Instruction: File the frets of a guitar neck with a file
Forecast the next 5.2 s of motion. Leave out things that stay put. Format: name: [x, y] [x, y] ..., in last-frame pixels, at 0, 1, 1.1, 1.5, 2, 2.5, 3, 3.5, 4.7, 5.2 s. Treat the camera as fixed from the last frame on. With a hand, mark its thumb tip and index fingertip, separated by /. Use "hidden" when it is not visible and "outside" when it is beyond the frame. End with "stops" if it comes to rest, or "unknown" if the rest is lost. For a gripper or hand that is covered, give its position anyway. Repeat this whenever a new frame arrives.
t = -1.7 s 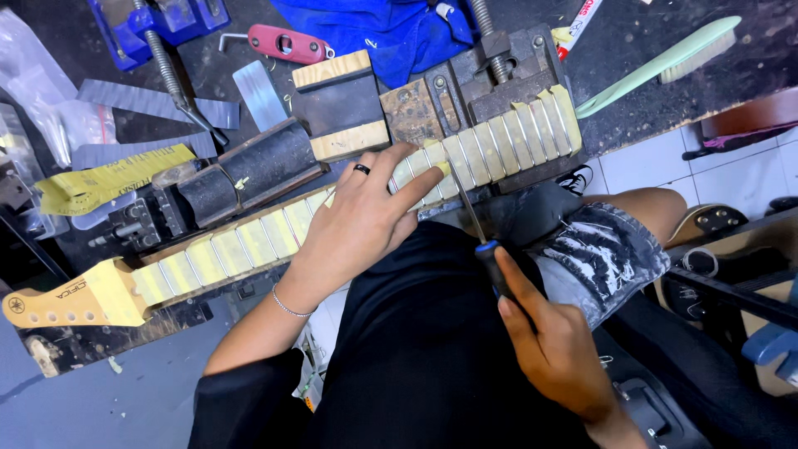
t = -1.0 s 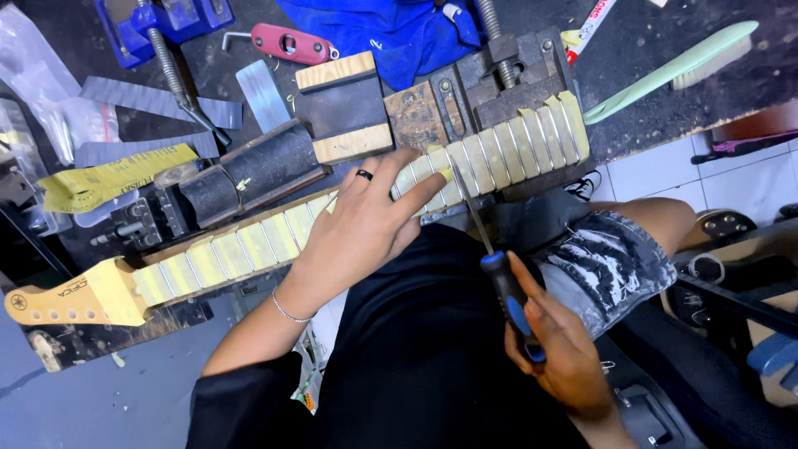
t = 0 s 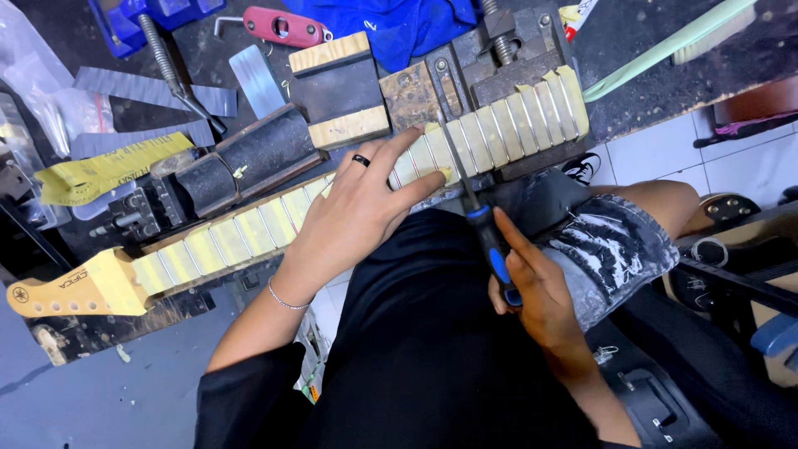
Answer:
fret file with blue and black handle: [478, 212] [481, 245] [486, 255] [496, 251] [482, 238] [492, 265] [501, 260] [491, 234] [492, 254] [484, 233]
right hand: [511, 267]/[496, 218] [491, 302]/[501, 252] [494, 310]/[504, 260] [510, 306]/[518, 254] [498, 296]/[505, 246] [504, 310]/[510, 260] [523, 308]/[519, 258] [516, 281]/[508, 232] [516, 305]/[510, 255] [508, 292]/[504, 240]

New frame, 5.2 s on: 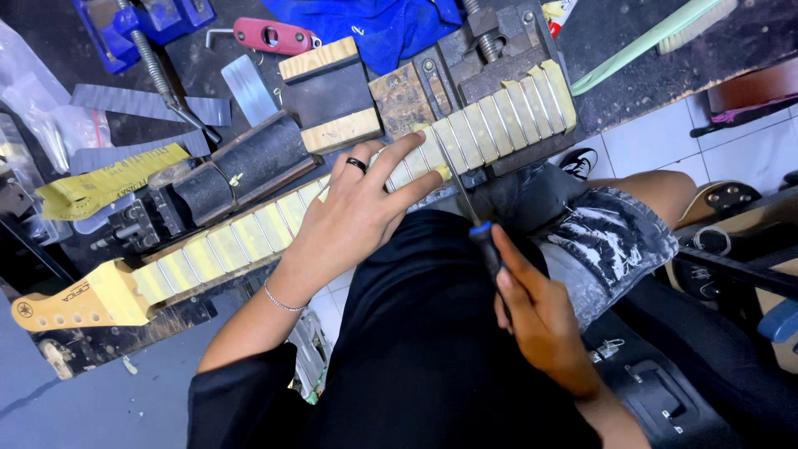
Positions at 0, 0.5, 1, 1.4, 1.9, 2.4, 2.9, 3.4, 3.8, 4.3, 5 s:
fret file with blue and black handle: [479, 229] [504, 265] [495, 241] [486, 226] [476, 225] [474, 207] [483, 252] [468, 221] [469, 234] [462, 205] [487, 241]
left hand: [405, 195]/[435, 179] [404, 192]/[426, 181] [406, 189]/[420, 171] [398, 196]/[418, 164] [399, 194]/[415, 173] [403, 198]/[417, 165] [400, 189]/[412, 169] [401, 191]/[419, 165] stops
right hand: [505, 287]/[498, 235] [543, 315]/[530, 267] [535, 284]/[513, 238] [521, 271]/[506, 223] [507, 274]/[501, 222] [496, 264]/[489, 219] [490, 309]/[496, 256] [479, 279]/[485, 225] [480, 293]/[486, 232] [478, 271]/[485, 208] [499, 299]/[499, 240]

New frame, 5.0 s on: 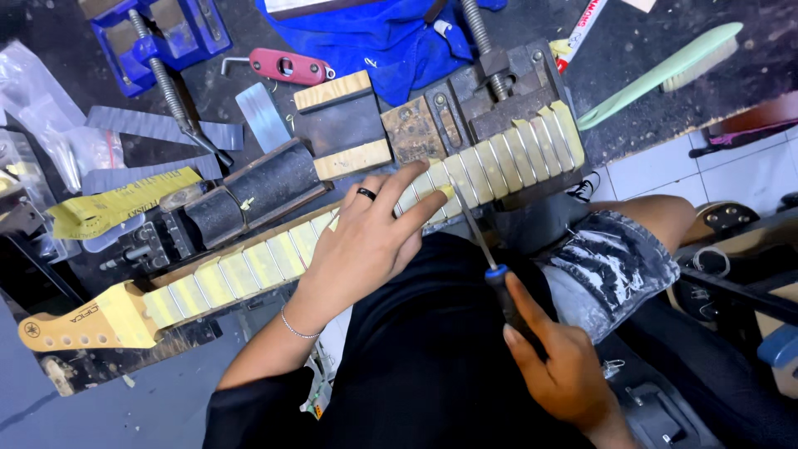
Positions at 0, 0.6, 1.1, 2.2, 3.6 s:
fret file with blue and black handle: [495, 271] [482, 246] [491, 268] [496, 272] [496, 266]
right hand: [507, 329]/[508, 271] [493, 305]/[493, 259] [499, 325]/[502, 273] [515, 328]/[510, 270] [523, 319]/[517, 262]

